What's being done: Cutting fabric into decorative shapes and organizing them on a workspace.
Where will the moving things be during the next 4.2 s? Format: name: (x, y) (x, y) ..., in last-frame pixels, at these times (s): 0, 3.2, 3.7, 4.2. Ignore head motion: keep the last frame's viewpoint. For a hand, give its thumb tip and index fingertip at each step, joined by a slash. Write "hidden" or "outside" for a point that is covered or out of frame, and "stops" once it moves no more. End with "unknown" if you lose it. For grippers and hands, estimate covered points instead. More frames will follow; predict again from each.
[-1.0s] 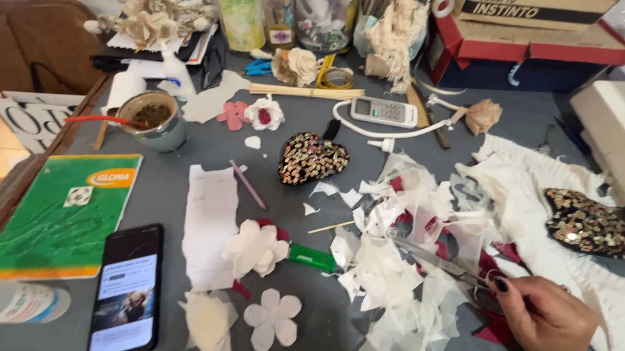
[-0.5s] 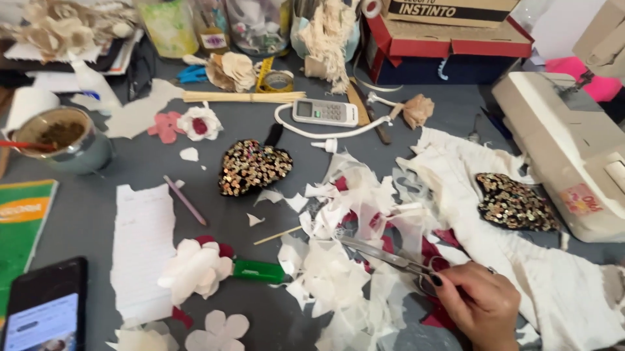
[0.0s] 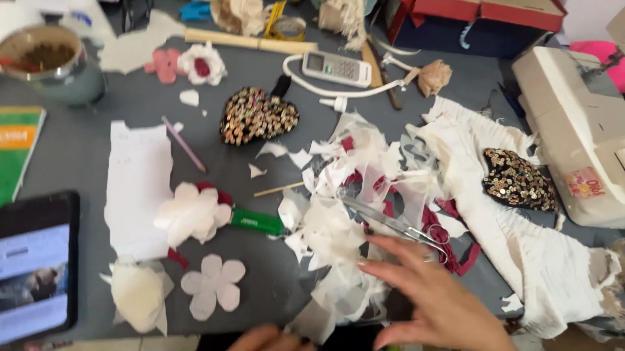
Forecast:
metal scissors: (395, 225) hidden (403, 225) (413, 208)
pile of white fabric scraps: (347, 219) (374, 172) (362, 174) (363, 169)
right hand: (377, 339)/(359, 265) (428, 180)/(422, 172) (440, 254)/(423, 234) (447, 228)/(439, 208)

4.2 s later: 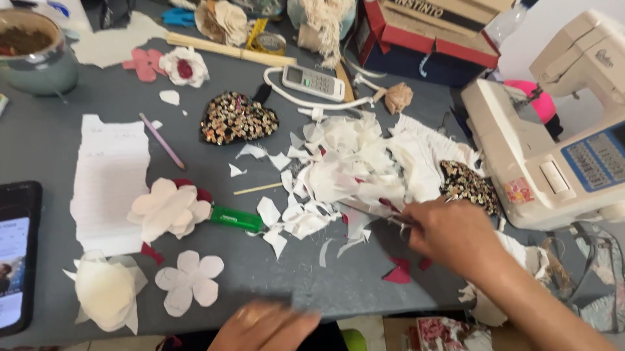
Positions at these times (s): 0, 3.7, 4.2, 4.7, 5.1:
metal scissors: (386, 214) hidden (377, 268) stops
pile of white fabric scraps: (342, 175) (359, 174) (361, 180) stops
white fabric flower with red center: (184, 67) (261, 59) (353, 180) (327, 214) (328, 221)
left hand: (324, 337)/(324, 301) (246, 53)/(251, 50) (317, 157)/(319, 148) (340, 235)/(333, 187) (337, 240)/(332, 201)
right hand: (416, 232)/(408, 213) (386, 208)/(389, 178) (343, 191)/(344, 163) (328, 211)/(325, 191) (314, 228)/(329, 203)

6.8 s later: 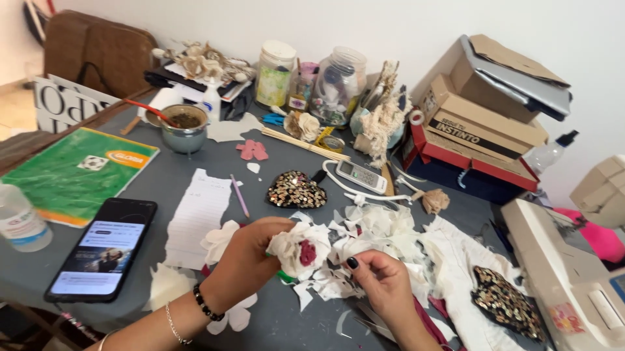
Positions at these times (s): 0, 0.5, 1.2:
white fabric flower with red center: (303, 252) (283, 222) (254, 202)
left hand: (291, 256)/(302, 249) (280, 241)/(271, 223) (231, 214)/(252, 207)

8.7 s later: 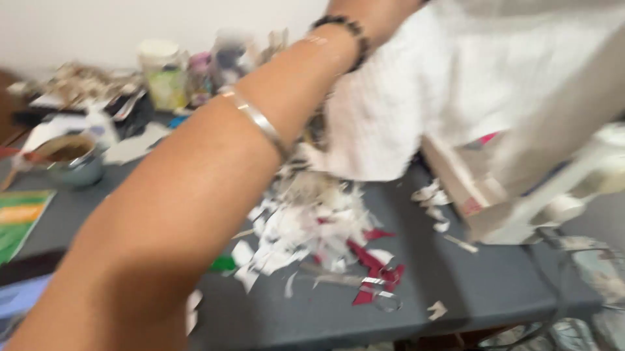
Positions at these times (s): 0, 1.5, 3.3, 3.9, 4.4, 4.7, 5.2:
large white crinkled cloth: (459, 83) (464, 106) (357, 201) (367, 206) (358, 217) (363, 217) (357, 222)
brown burlap scrap: hidden hidden hidden hidden (455, 248) (455, 248) (473, 248)
left hand: (390, 22)/(381, 24) (306, 45)/(301, 48) (392, 317)/(379, 271) (383, 308)/(372, 265) (360, 314)/(362, 276) (344, 311)/(354, 278) (334, 320)/(342, 285)
right hand: outside outside (410, 309)/(395, 242) (467, 240)/(466, 230) (488, 267)/(466, 256) (493, 256)/(477, 244) (497, 247)/(492, 241)

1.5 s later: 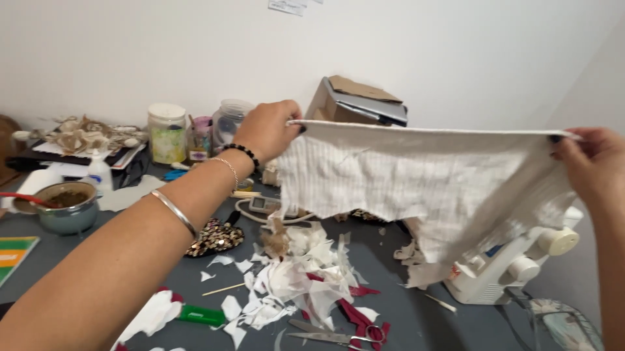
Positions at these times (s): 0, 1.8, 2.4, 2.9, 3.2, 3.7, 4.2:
large white crinkled cloth: (430, 180) (340, 261) (349, 267) (340, 278) (345, 278) (339, 283) (340, 286)
brown burlap scrap: hidden hidden hidden (431, 310) (431, 310) (448, 313) (439, 312)
left hand: (302, 125)/(297, 127) outside/(360, 335) outside/(353, 328) outside/(343, 340) outside/(336, 343) outside/(323, 350) outside
right hand: (558, 138)/(563, 133) outside/(376, 303) (442, 304)/(440, 293) (464, 333)/(443, 321) (467, 321)/(452, 308) (471, 312)/(466, 306) outside

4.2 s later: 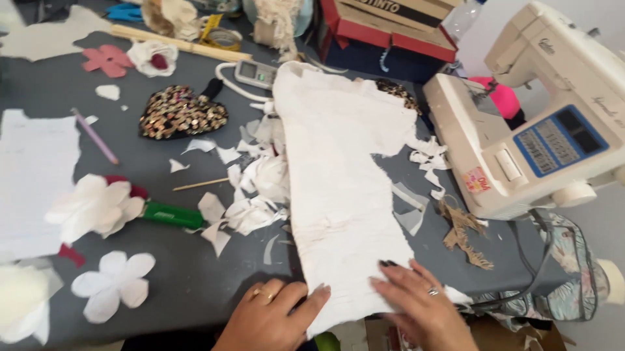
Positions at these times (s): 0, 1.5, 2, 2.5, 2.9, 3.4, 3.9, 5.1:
metal scissors: hidden hidden hidden hidden (431, 316) outside outside outside
large white crinkled cloth: (342, 190) (328, 179) (319, 171) (324, 190) (330, 194) (331, 210) (325, 209) (320, 208)
left hand: (330, 336)/(328, 289) (337, 302)/(348, 263) (330, 285)/(335, 250) (273, 333)/(287, 299) outside outside outside/(331, 342) (372, 342)/(386, 315)

